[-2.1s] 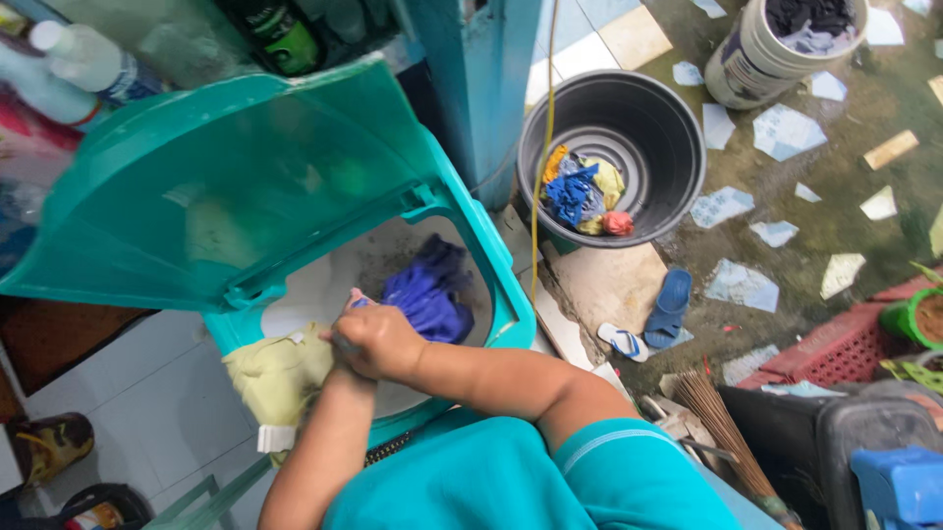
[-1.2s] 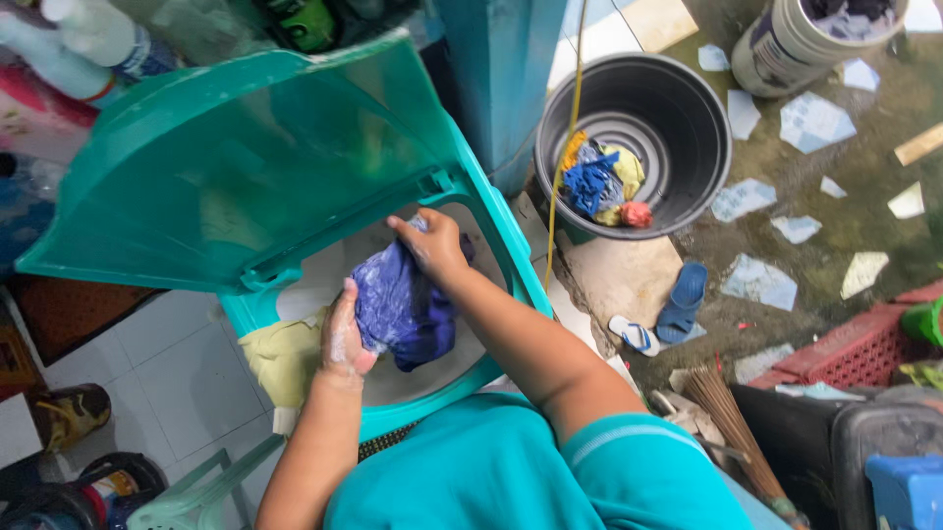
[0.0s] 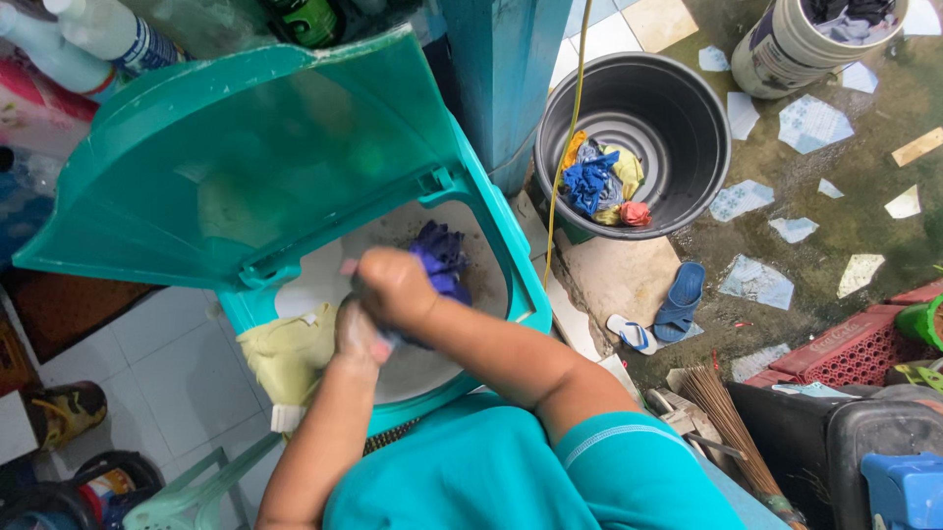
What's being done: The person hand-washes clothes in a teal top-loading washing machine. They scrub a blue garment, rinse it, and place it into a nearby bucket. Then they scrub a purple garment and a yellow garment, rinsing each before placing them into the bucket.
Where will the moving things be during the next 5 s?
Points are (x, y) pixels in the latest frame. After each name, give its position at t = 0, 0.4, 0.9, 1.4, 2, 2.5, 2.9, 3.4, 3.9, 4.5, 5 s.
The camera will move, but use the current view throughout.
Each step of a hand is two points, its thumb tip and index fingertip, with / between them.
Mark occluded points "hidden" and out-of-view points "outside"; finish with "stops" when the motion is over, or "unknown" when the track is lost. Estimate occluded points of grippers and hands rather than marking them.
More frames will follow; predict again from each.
purple-blue garment: (433, 269) (428, 303) (396, 310) (437, 298) (416, 328) (407, 308) (385, 310) (407, 314) (385, 315) (401, 312) (425, 297)
left hand: (362, 278)/(388, 269) (346, 280)/(377, 270) (343, 290)/(381, 277) (368, 287)/(385, 277) (340, 275)/(358, 263) (356, 283)/(382, 276) (307, 300)/(312, 291) (353, 283)/(378, 281) (295, 278)/(329, 268) (350, 273)/(378, 270) (338, 265)/(366, 258)
right hand: (359, 286)/(369, 280) (341, 331)/(366, 320) (384, 218)/(409, 231) (342, 282)/(374, 287) (355, 274)/(372, 274) (367, 252)/(367, 245) (391, 226)/(400, 242) (318, 277)/(357, 276) (358, 282)/(358, 277) (327, 256)/(363, 264) (318, 348)/(347, 334)

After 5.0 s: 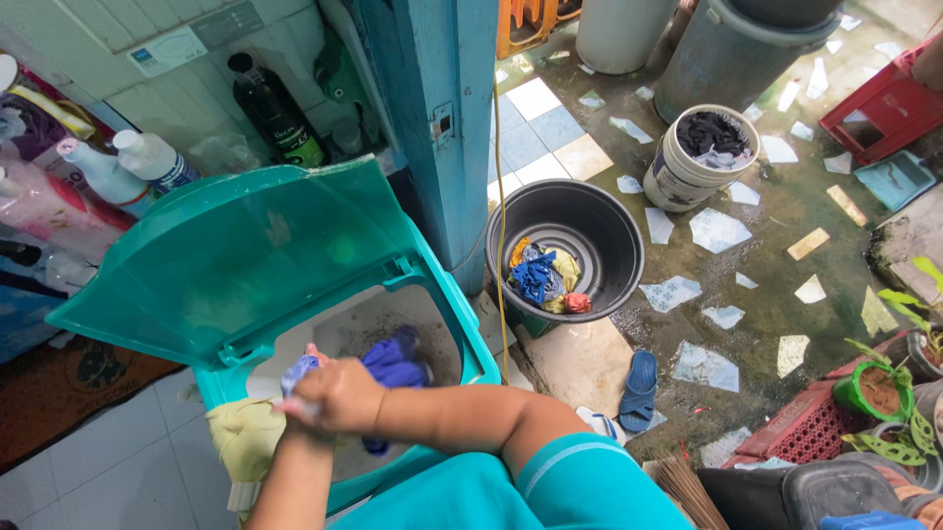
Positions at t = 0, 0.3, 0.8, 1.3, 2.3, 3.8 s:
purple-blue garment: (386, 368) (385, 363) (374, 408) (391, 351) (366, 375) (396, 338)
left hand: (305, 344)/(333, 338) (302, 345)/(331, 339) (310, 352)/(340, 344) (317, 336)/(342, 328) (311, 343)/(324, 334) (329, 340)/(355, 335)
right hand: (282, 413)/(310, 401) (282, 420)/(308, 408) (297, 348)/(323, 355) (316, 383)/(336, 374) (344, 294)/(368, 302) (320, 394)/(329, 389)

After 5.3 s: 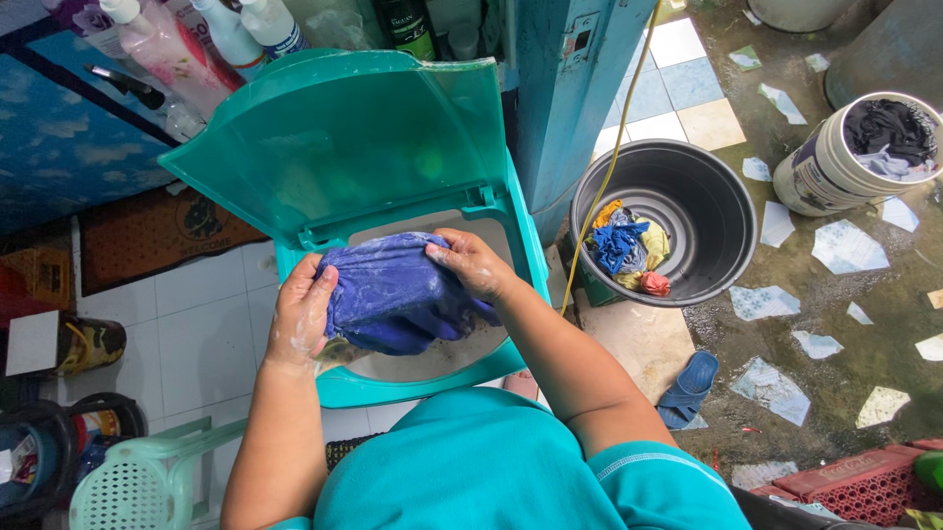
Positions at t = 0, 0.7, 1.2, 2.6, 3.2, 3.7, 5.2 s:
purple-blue garment: (395, 291) (427, 312) (425, 302) (430, 303) (426, 314) (464, 348) (439, 337)
left hand: (332, 270)/(339, 267) (399, 277)/(415, 277) (383, 262)/(388, 260) (383, 319)/(373, 304) (380, 326)/(389, 283) (356, 318)/(361, 286) (353, 314)/(355, 289)
right hand: (429, 249)/(418, 253) (383, 249)/(404, 260) (448, 222)/(443, 235) (477, 273)/(470, 257) (428, 272)/(426, 268) (442, 347)/(443, 338) (437, 336)/(432, 324)

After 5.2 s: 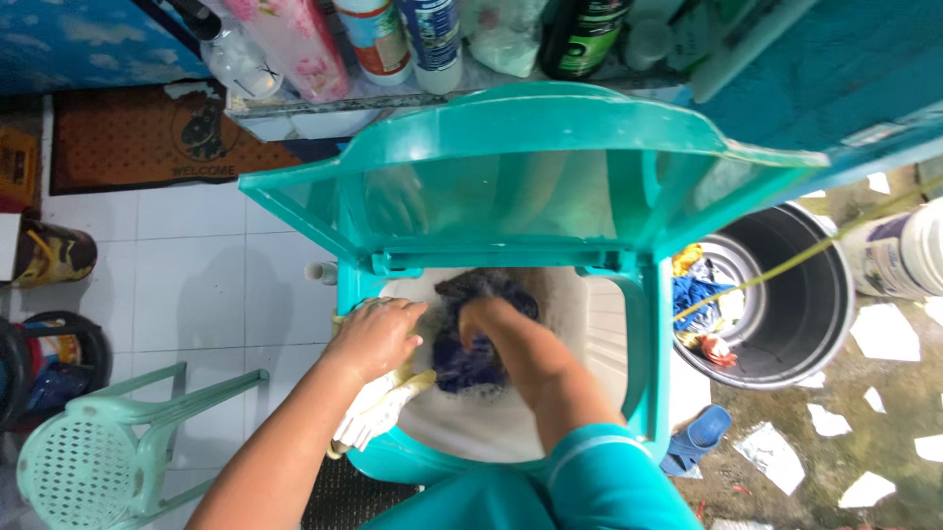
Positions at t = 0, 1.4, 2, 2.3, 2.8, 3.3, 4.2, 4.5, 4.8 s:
purple-blue garment: (471, 342) (466, 352) (484, 334) (485, 334) (500, 361) (488, 308) (549, 291) (497, 302) (497, 323)
left hand: (417, 340)/(422, 308) (435, 348)/(433, 310) (432, 349)/(431, 311) (429, 352)/(430, 315) (469, 378)/(484, 323) (501, 321)/(482, 271) (474, 278)/(474, 269) (487, 312)/(485, 283) (473, 337)/(486, 300)
right hand: (470, 342)/(465, 324) (488, 277)/(492, 274) (490, 348)/(490, 327) (498, 349)/(500, 332) (518, 367)/(511, 336) (500, 322)/(505, 286) (655, 283)/(669, 290) (539, 284)/(521, 304) (527, 270)/(494, 285)

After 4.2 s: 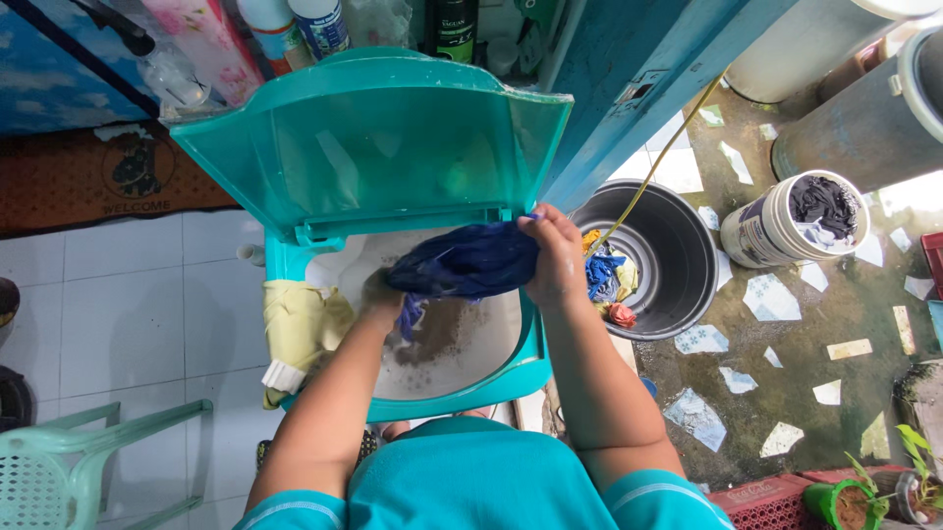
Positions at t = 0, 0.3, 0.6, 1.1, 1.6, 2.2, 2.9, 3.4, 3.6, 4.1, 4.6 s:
purple-blue garment: (463, 264) (426, 285) (422, 297) (430, 291) (427, 292) (419, 297) (446, 313) (448, 335) (446, 342) (434, 320) (542, 291)
left hand: (408, 271)/(408, 265) (417, 294)/(414, 269) (399, 305)/(409, 274) (391, 279)/(403, 265) (408, 270)/(403, 260) (420, 253)/(450, 254) (478, 298)/(492, 302) (480, 311)/(483, 311) (476, 313)/(476, 313) (455, 260)/(453, 290) (542, 273)/(534, 260)
right hand: (520, 226)/(531, 231) (458, 264)/(450, 288) (447, 253)/(420, 269) (464, 250)/(440, 260) (458, 252)/(428, 267) (421, 316)/(433, 298) (408, 371)/(405, 356) (388, 374)/(378, 363) (376, 373)/(358, 360) (392, 380)/(383, 369) (599, 280)/(583, 272)

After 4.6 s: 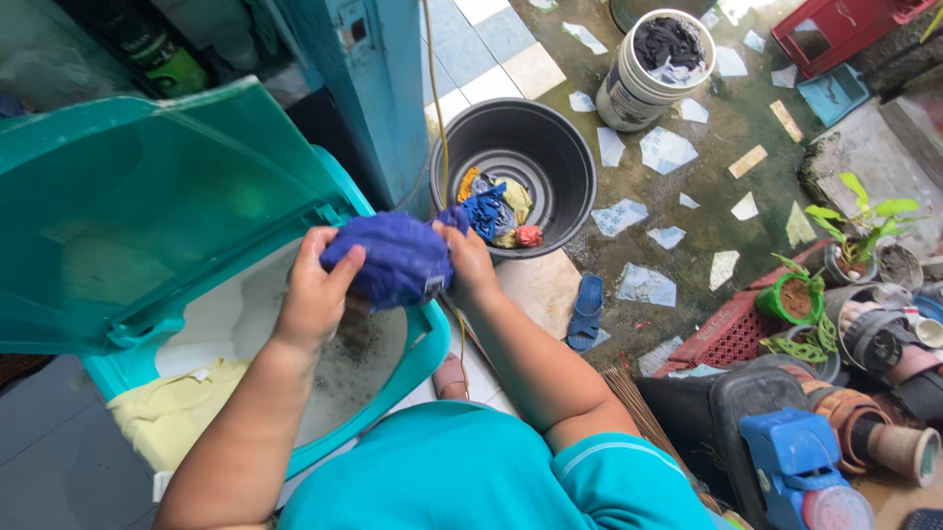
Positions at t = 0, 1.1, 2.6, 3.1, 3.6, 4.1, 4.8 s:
purple-blue garment: (392, 259) (474, 153) stops
pale yellow garment: (174, 415) (174, 415) (156, 428) (125, 437) (213, 390) (186, 353) (86, 353)
left hand: (357, 251)/(350, 239) (347, 292)/(344, 275) (143, 414)/(127, 406) (56, 428)/(64, 418) (106, 403)/(123, 378) (65, 386)/(102, 354) outside
right hand: (436, 223)/(422, 222) (510, 243)/(538, 227) (188, 479)/(151, 473) (186, 393)/(171, 365) (295, 330)/(284, 314) (275, 239)/(282, 234) (253, 189)/(238, 184)

